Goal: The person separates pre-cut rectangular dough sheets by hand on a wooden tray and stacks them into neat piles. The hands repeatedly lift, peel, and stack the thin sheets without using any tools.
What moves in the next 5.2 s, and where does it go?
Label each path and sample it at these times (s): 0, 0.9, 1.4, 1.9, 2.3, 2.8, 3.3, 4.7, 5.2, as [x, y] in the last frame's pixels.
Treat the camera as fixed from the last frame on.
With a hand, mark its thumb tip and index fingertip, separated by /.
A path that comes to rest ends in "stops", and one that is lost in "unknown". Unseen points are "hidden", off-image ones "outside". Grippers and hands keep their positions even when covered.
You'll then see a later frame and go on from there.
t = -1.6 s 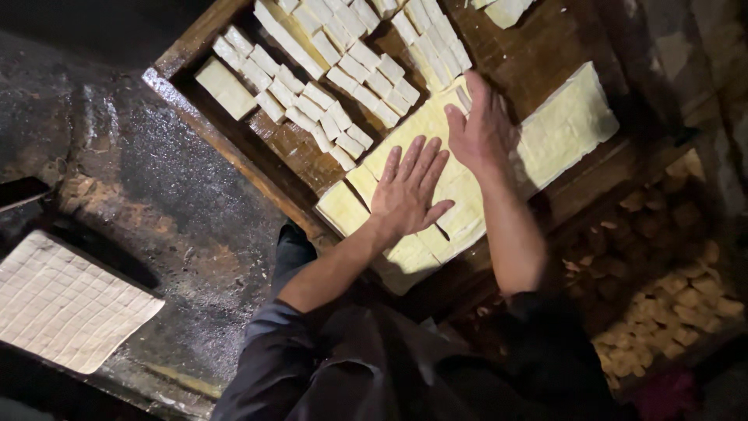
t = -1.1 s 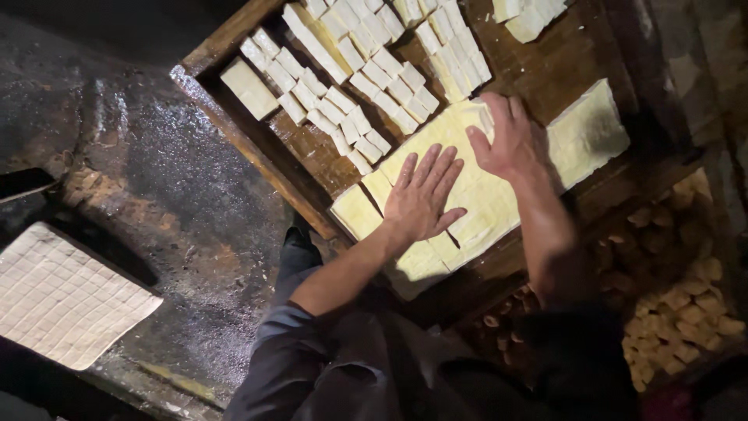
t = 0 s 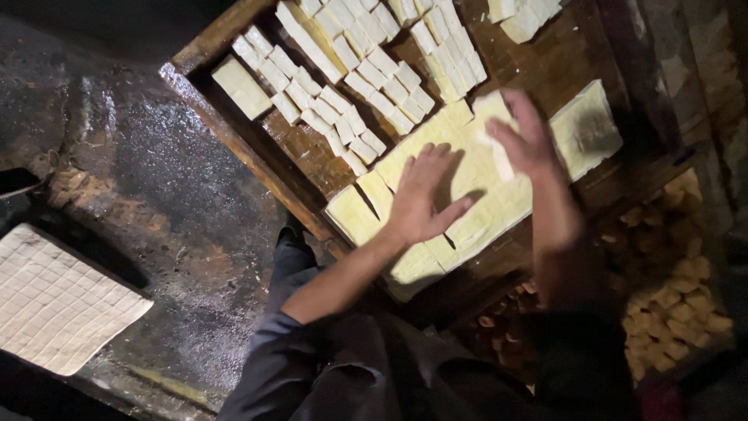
stack of cut dough pieces: [497, 131] [441, 164] [432, 159] [448, 177] [409, 183] [400, 184] [432, 162] [397, 169] [396, 177]
small dough scrap: hidden hidden hidden hidden hidden hidden hidden [474, 130] [470, 26]
left hand: [464, 195]/[454, 150] [410, 132]/[446, 133] [402, 141]/[439, 144] [421, 163]/[438, 159] [369, 155]/[415, 151] [357, 152]/[407, 153] [387, 137]/[425, 130] [347, 146]/[404, 138] [348, 146]/[404, 136]
right hand: [482, 126]/[487, 97] [422, 178]/[457, 142] [414, 183]/[452, 134] [445, 175]/[454, 150] [456, 134]/[461, 111] [443, 106]/[462, 88] [449, 146]/[462, 129] [467, 131]/[483, 112] [492, 108]/[506, 71]

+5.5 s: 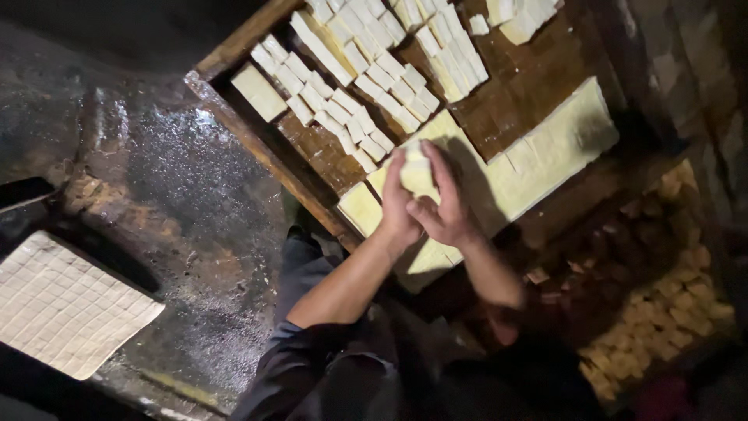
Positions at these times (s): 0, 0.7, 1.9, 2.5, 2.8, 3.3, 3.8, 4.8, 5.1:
stack of cut dough pieces: [417, 173] [565, 103] [550, 84] stops
bunch of cut dough strips: hidden [456, 158] [445, 145] [441, 150] [458, 160] [419, 175] [453, 164] [407, 185] [408, 182]
left hand: [396, 155]/[428, 152] [417, 201]/[407, 167] [432, 233]/[422, 184] [450, 219]/[430, 166] [445, 223]/[429, 170] [422, 245]/[408, 195] [411, 248]/[405, 208] [401, 240]/[392, 205] [398, 238]/[389, 204]
right hand: [424, 202]/[438, 148] [570, 99]/[569, 72] [434, 141]/[450, 126] [432, 143]/[445, 130] [445, 140]/[457, 125] [413, 175]/[420, 148] [448, 156]/[451, 129] [408, 207]/[403, 167] [402, 194]/[405, 162]

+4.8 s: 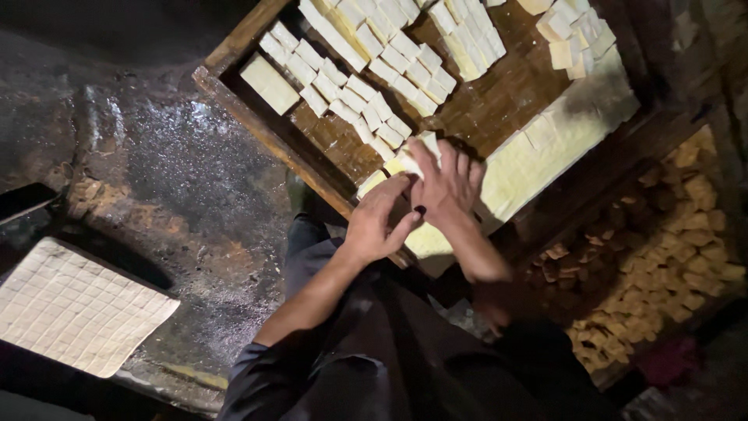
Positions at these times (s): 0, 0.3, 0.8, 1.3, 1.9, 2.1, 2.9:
bunch of cut dough strips: [421, 157] [422, 153] [419, 154] [437, 142] [451, 105] [456, 101] [470, 103]
left hand: [417, 215]/[406, 179] [413, 213]/[403, 178] [414, 214]/[403, 180] [414, 206]/[403, 173] [454, 141]/[440, 116] [455, 117]/[440, 102] [452, 140]/[443, 124]
right hand: [421, 181]/[414, 139] [415, 167]/[417, 133] [417, 182]/[410, 146] [434, 151]/[433, 126] [451, 123]/[464, 81] [456, 148]/[487, 85] [467, 142]/[506, 89]

